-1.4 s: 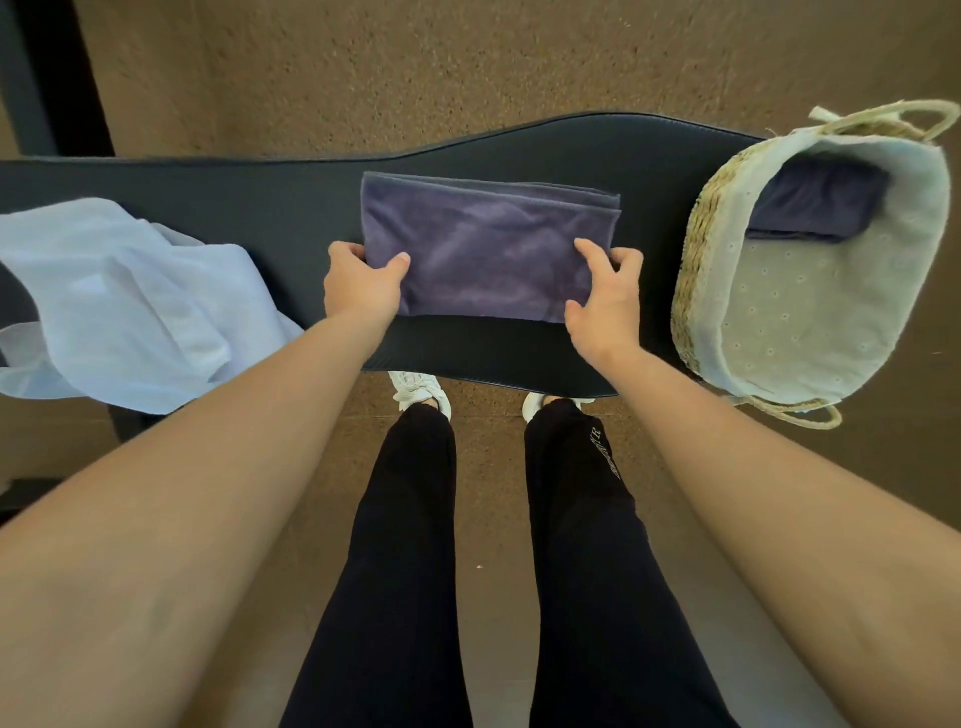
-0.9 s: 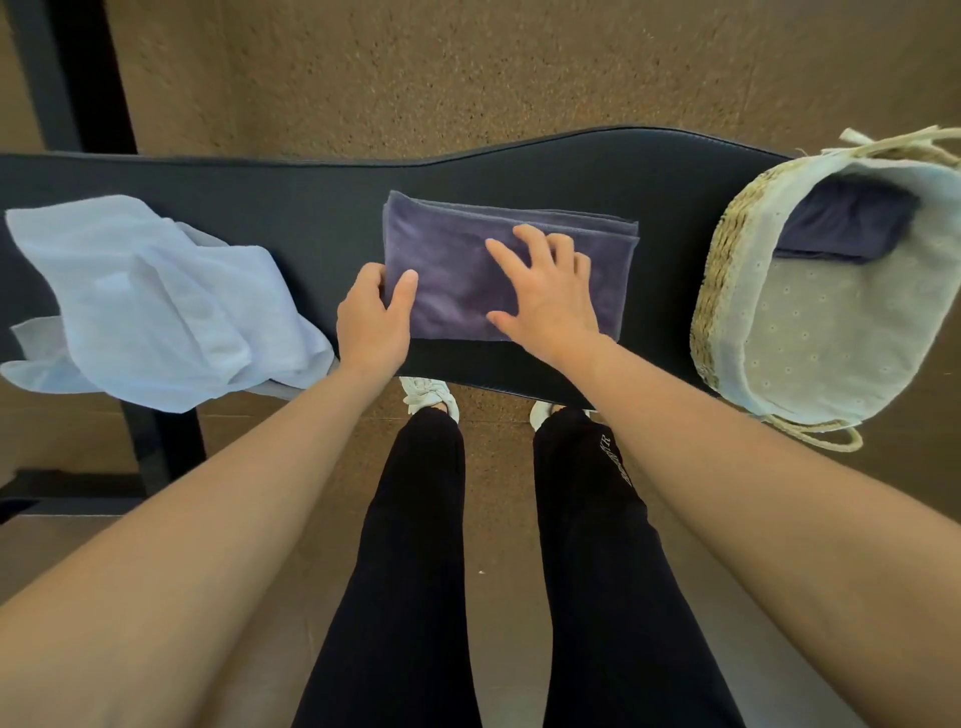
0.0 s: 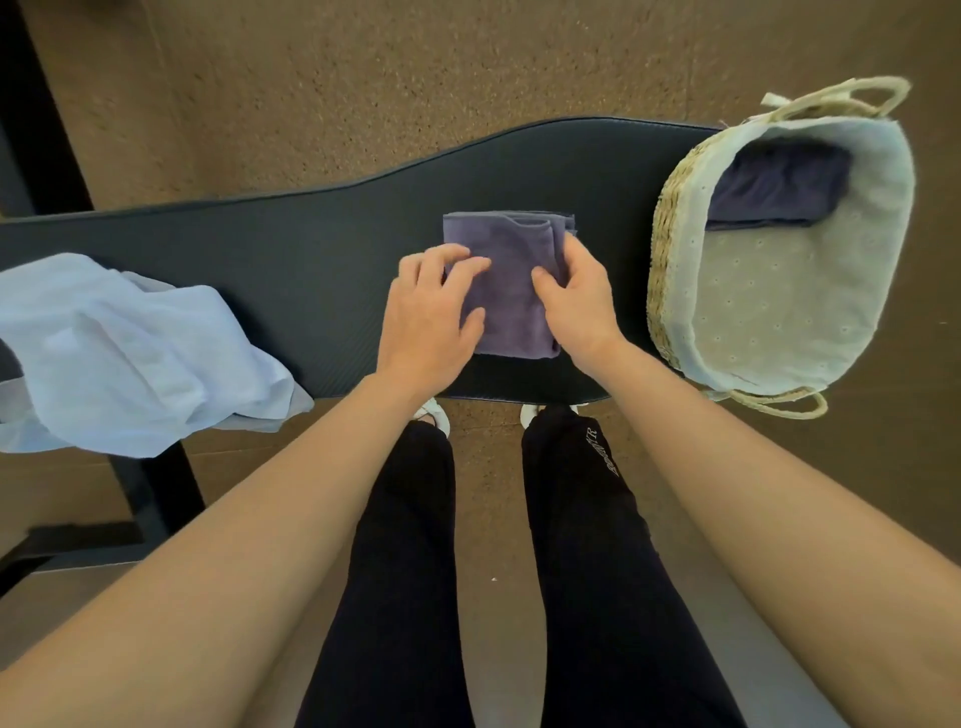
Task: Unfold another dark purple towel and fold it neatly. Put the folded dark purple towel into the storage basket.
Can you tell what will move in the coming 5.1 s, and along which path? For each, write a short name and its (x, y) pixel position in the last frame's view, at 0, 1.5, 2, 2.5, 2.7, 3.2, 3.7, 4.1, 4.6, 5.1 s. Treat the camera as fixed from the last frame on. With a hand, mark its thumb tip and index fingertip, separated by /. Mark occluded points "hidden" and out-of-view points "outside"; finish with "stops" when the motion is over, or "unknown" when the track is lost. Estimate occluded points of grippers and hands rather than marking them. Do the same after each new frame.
dark purple towel: (506, 284) (543, 284) (555, 291) (658, 302) (764, 295) (762, 256) (782, 255) (767, 253) stops
left hand: (478, 308)/(476, 263) (559, 283)/(545, 265) (572, 300)/(538, 275) (661, 321)/(665, 303) (776, 325)/(756, 283) (737, 262)/(757, 208) (714, 276)/(740, 223) (720, 270)/(734, 226) (581, 351)/(592, 317) (229, 416)/(201, 388)
right hand: (533, 268)/(533, 240) (562, 276)/(561, 233) (569, 300)/(589, 253) (681, 294)/(683, 257) (786, 288)/(780, 266) (793, 249)/(792, 249) (799, 300)/(847, 255) (728, 316)/(759, 241) (673, 308)/(671, 284) (344, 387)/(350, 378)

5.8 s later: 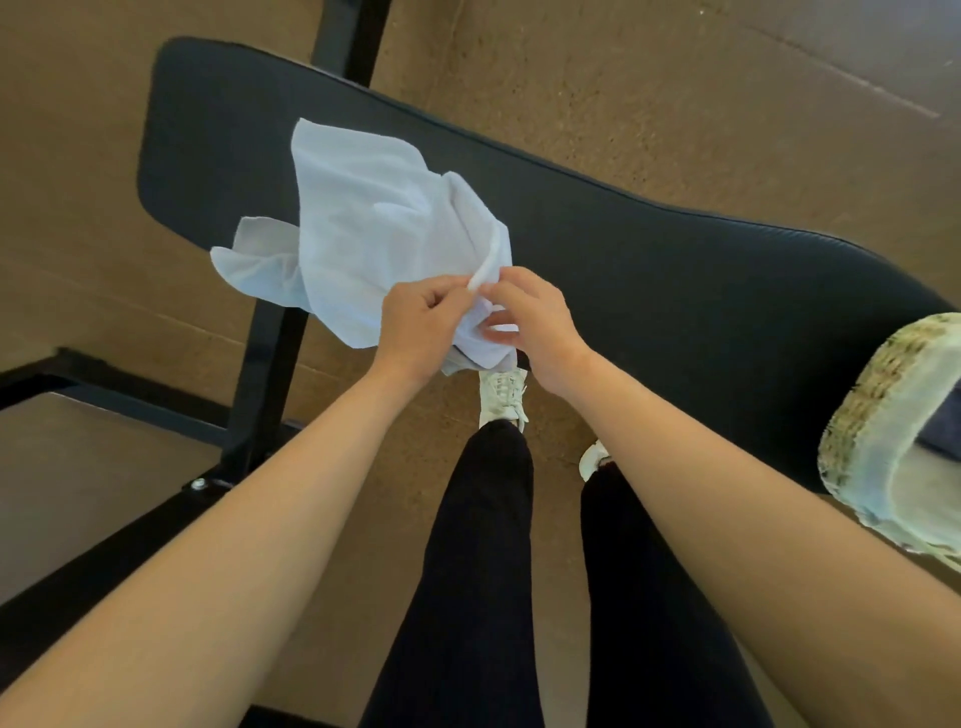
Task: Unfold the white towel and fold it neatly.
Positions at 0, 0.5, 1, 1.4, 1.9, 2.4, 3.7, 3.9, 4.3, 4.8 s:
white towel: (458, 263) (481, 274) (483, 271) (474, 274) (551, 270) (828, 177) (656, 302) (664, 308) (665, 312) (672, 311)
left hand: (469, 283)/(486, 284) (413, 297)/(439, 261) (439, 290)/(462, 263) (439, 277)/(420, 258) (500, 196)/(513, 180) (735, 29)/(718, 22) (634, 414)/(647, 368) (630, 392)/(635, 357) (534, 283)/(495, 253) (506, 287)/(496, 293)
right hand: (479, 296)/(479, 290) (559, 272)/(553, 273) (474, 325)/(493, 292) (487, 300)/(494, 327) (671, 283)/(653, 290) outside (749, 424)/(781, 341) (754, 417)/(782, 353) (602, 410)/(615, 356) (597, 367)/(604, 343)

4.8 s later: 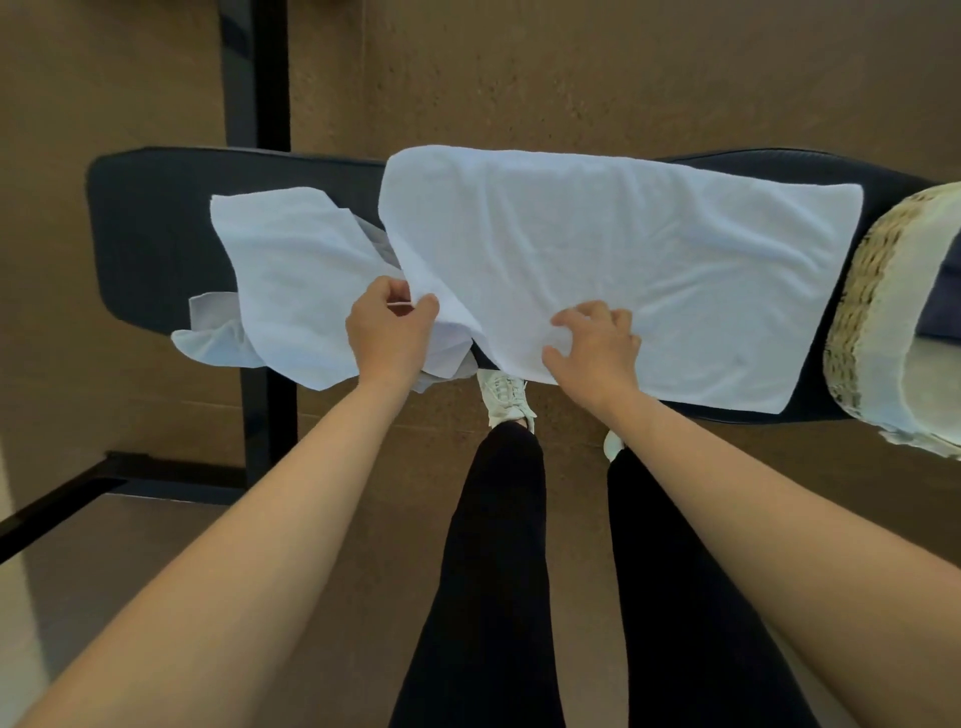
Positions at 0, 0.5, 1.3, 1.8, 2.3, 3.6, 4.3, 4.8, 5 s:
white towel: (608, 273) (628, 271) (665, 278) (736, 293) (756, 310) (716, 280) (687, 321) (715, 288) (717, 286)
left hand: (425, 296)/(418, 305) (474, 337)/(479, 342) (501, 123)/(517, 120) (774, 175)/(777, 170) (910, 211)/(891, 192) (619, 360)/(596, 362) (557, 374)/(541, 356) (585, 320)/(594, 289) (601, 277)/(597, 279)
right hand: (549, 349)/(553, 323) (456, 288)/(458, 283) (514, 337)/(524, 363) (743, 400)/(728, 429) (812, 424)/(792, 427) (779, 385)/(792, 388) (764, 437)/(785, 412) (808, 340)/(813, 318) (827, 317)/(815, 325)

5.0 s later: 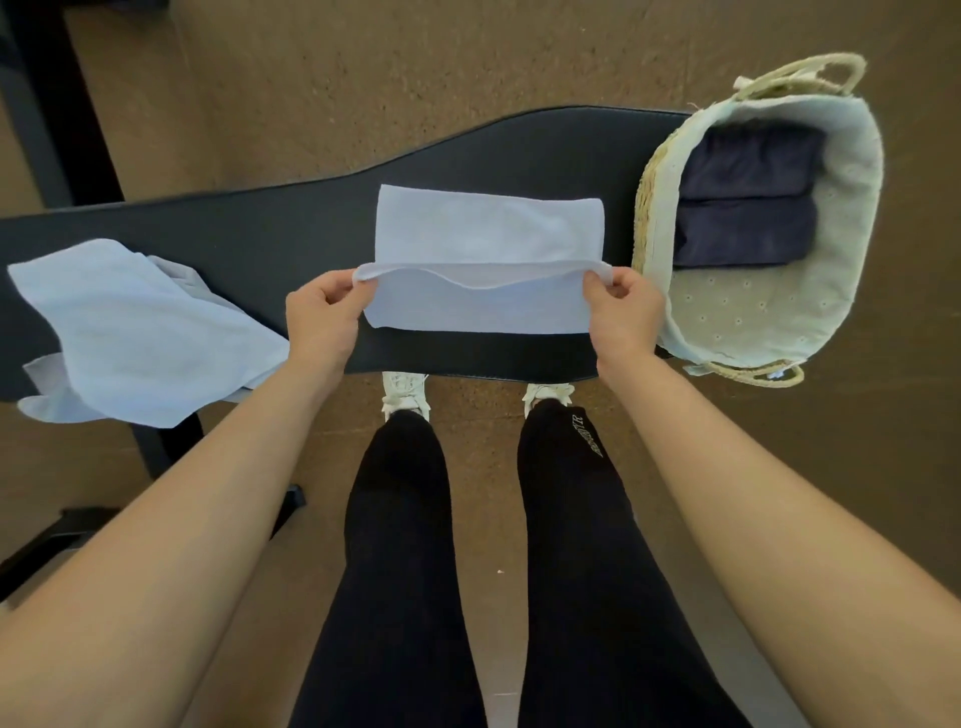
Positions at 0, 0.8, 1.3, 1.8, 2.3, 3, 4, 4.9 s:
white towel: (485, 263) (484, 250) (465, 258) (436, 276) (428, 273) (473, 262) (508, 262) (523, 264)
left hand: (370, 276)/(373, 277) (372, 248)/(379, 223) (385, 278)/(372, 281) (355, 302)/(345, 293) (356, 292)/(338, 266) (461, 306)/(454, 246) (515, 324)/(511, 237) (525, 295)/(494, 262)
right hand: (594, 272)/(591, 280) (559, 275)/(571, 244) (547, 296)/(557, 240) (440, 330)/(427, 258) (417, 309)/(429, 244) (493, 269)/(509, 197) (532, 286)/(534, 236) (510, 296)/(534, 211)

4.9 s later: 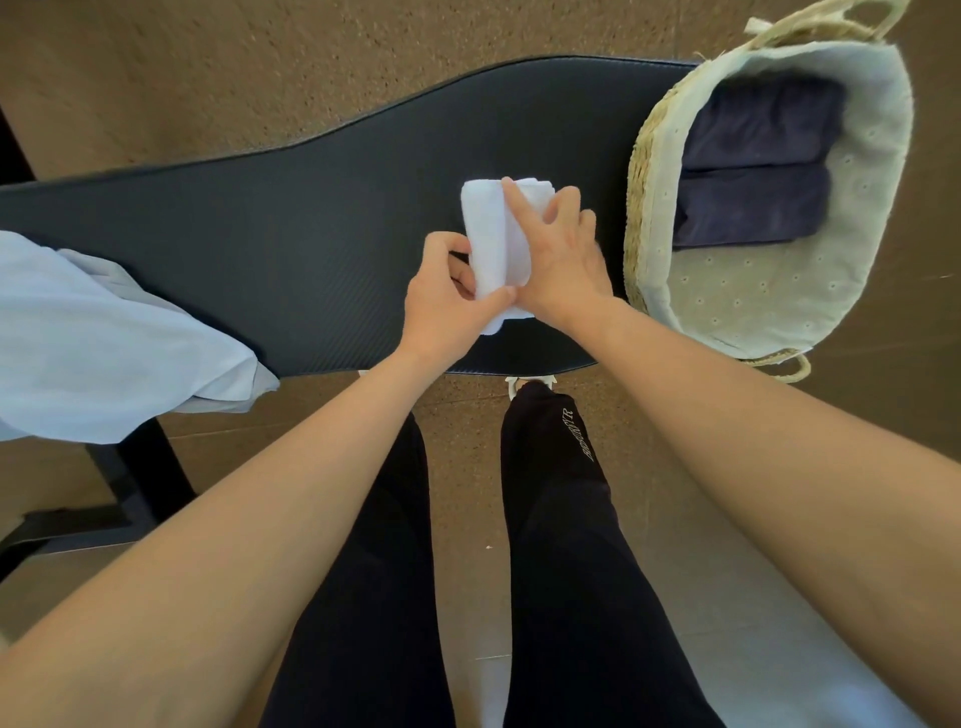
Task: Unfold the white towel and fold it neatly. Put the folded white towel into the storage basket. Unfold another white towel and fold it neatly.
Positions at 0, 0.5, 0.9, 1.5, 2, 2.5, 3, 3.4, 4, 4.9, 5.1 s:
white towel: (503, 249) (533, 249) (535, 243) (793, 305) (719, 284) (724, 282) (715, 285) (728, 288) stops
white towel: (93, 345) (93, 345) (93, 345) (93, 345) (93, 345) (93, 345) (93, 345) (93, 345) (93, 345) (101, 321) (80, 322)
left hand: (506, 285)/(470, 248) (546, 264)/(487, 221) (547, 267)/(527, 227) (798, 338)/(796, 276) (713, 293)/(703, 258) (681, 308)/(704, 234) (687, 299)/(711, 232) (651, 279)/(655, 247) (180, 403)/(181, 389) (75, 416)/(30, 392) (83, 370)/(86, 363)
right hand: (489, 284)/(514, 185) (533, 300)/(556, 208) (555, 275)/(579, 218) (834, 313)/(826, 272) (761, 283)/(767, 268) (778, 291)/(802, 252) (744, 300)/(755, 260) (738, 306)/(749, 281) (286, 378)/(287, 359) (158, 334)/(160, 340) (85, 350)/(98, 355)

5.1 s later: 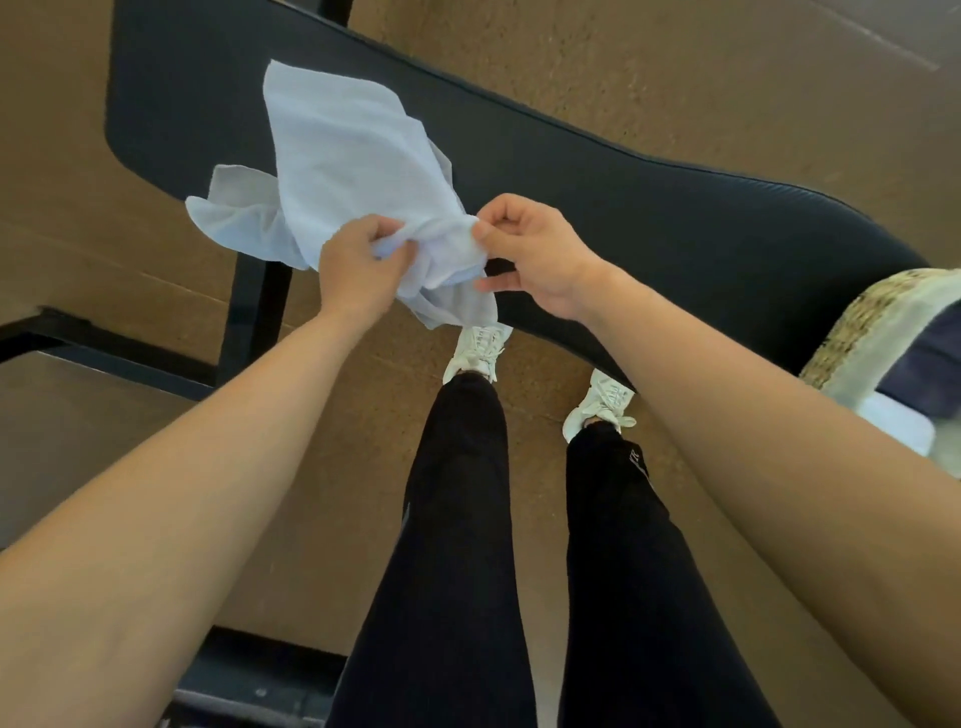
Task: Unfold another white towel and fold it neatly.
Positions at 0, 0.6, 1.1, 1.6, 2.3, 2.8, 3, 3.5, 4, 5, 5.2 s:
white towel: (368, 188) (545, 180) (730, 124) (656, 244) (626, 252) (621, 244) (599, 253) (608, 253) (597, 255) (573, 261) (604, 273)
left hand: (413, 237)/(404, 230) (454, 120)/(476, 123) outside (480, 256)/(505, 245) (443, 237)/(419, 205) (391, 246)/(387, 255) (364, 288)/(365, 293) (401, 229)/(394, 226) (395, 238)/(388, 236) (402, 262)/(397, 260) (434, 281)/(425, 278)
right hand: (476, 230)/(474, 237) (738, 240)/(735, 220) outside (846, 405)/(828, 373) (597, 316)/(606, 256) (591, 317)/(587, 258) (594, 316)/(586, 257) (581, 341)/(581, 269) (609, 364)/(596, 362) (485, 100)/(471, 106) (545, 69)/(526, 69)

